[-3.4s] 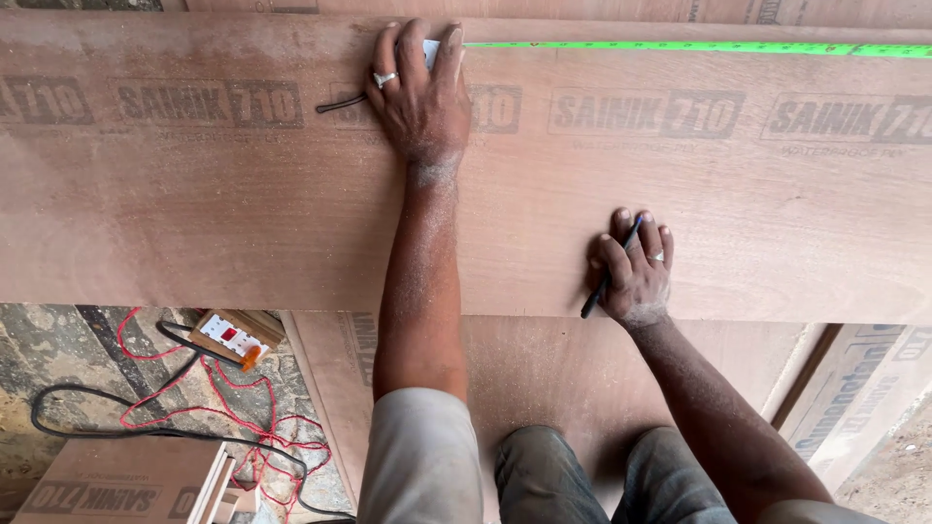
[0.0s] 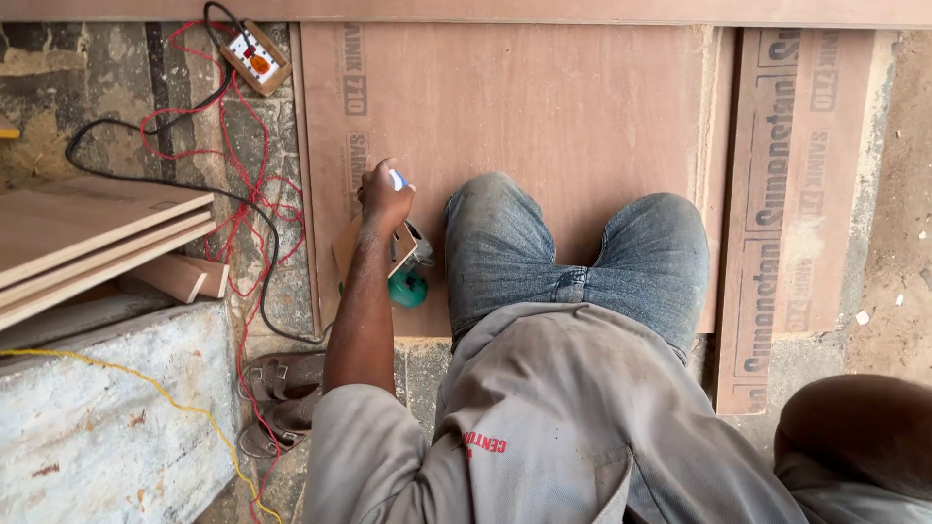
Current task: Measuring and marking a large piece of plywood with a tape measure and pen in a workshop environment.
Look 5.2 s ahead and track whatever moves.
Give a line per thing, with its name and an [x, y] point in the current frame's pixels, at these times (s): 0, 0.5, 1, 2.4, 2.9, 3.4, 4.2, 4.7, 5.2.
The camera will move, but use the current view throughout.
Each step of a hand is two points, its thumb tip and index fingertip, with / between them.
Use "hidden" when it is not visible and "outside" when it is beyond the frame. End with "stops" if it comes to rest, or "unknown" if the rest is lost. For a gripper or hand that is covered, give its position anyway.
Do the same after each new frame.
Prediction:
long plywood board: [466, 10] [466, 10] [466, 10] [466, 10] outside outside outside [513, 28] [467, 22]
white tape measure: [398, 179] [379, 154] [313, 125] stops
left hand: [415, 186]/[396, 159] [397, 173]/[369, 149] [350, 275]/[352, 287] [404, 249]/[399, 267] [463, 58]/[395, 58] [466, 54]/[401, 48] [467, 45]/[403, 33] [472, 45]/[411, 29] [470, 64]/[407, 45]

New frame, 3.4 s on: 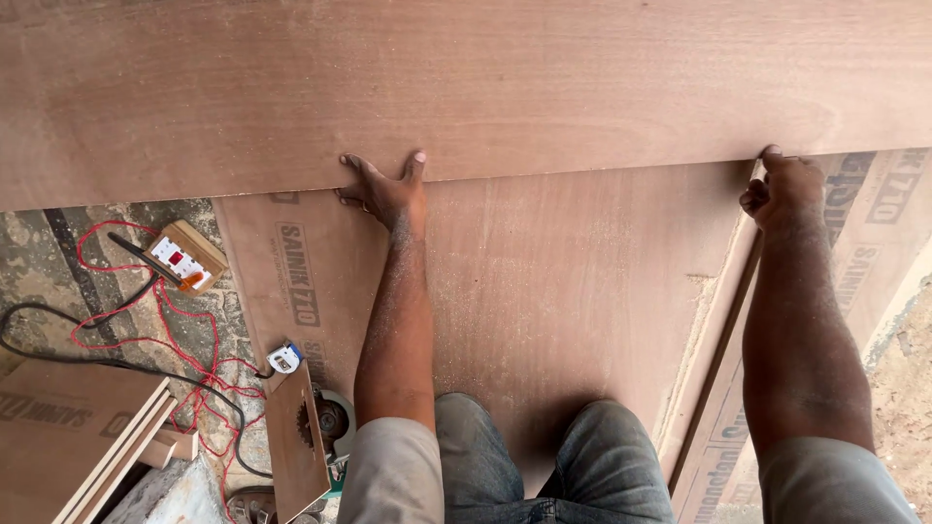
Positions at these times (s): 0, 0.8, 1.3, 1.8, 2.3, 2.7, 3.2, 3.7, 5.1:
long plywood board: [481, 80] [458, 96] [484, 92] [422, 94] [412, 79] outside stops
narrow plywood strip: [181, 442] [181, 442] [181, 442] [181, 442] [181, 442] [181, 442] [208, 456] [234, 503] [436, 269]
left hand: [426, 156]/[344, 158] [426, 156]/[341, 146] [432, 143]/[351, 129] [433, 179]/[350, 154] [421, 181]/[359, 158] [284, 407]/[270, 379] [221, 446]/[201, 470] [252, 511]/[262, 485] [446, 317]/[390, 279]
right hand: [772, 147]/[781, 159] [808, 172]/[790, 174] [836, 121]/[824, 144] [509, 214]/[513, 151] [548, 252]/[549, 219] [638, 266]/[639, 254] unknown

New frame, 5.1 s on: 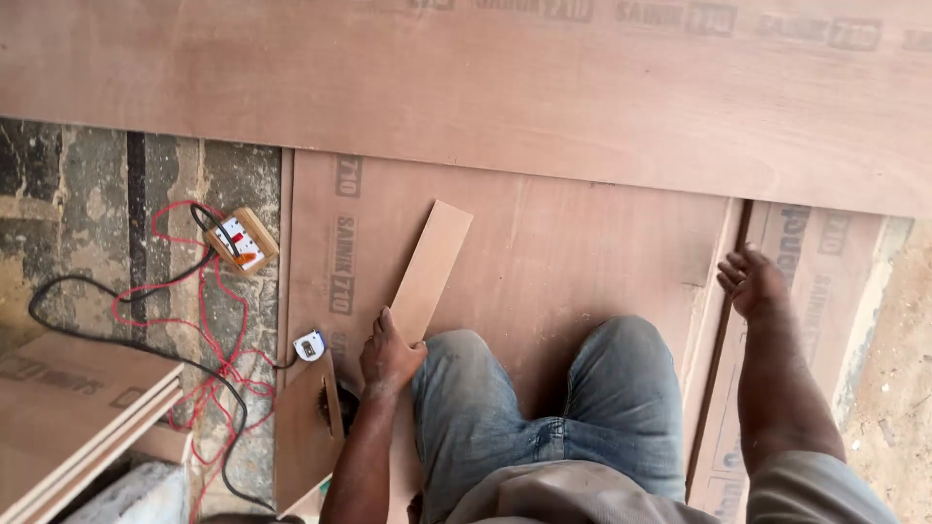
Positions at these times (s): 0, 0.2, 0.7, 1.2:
long plywood board: [495, 84] [495, 96] [483, 113] [517, 118]
narrow plywood strip: [418, 298] [415, 285] [400, 263] [404, 160]
left hand: [419, 343]/[379, 304] [415, 334]/[376, 302] [411, 305]/[364, 288] [426, 175]/[385, 167]
right hand: [746, 243]/[739, 250] [799, 187]/[775, 195] [804, 160]/[789, 160] [823, 200]/[800, 195]

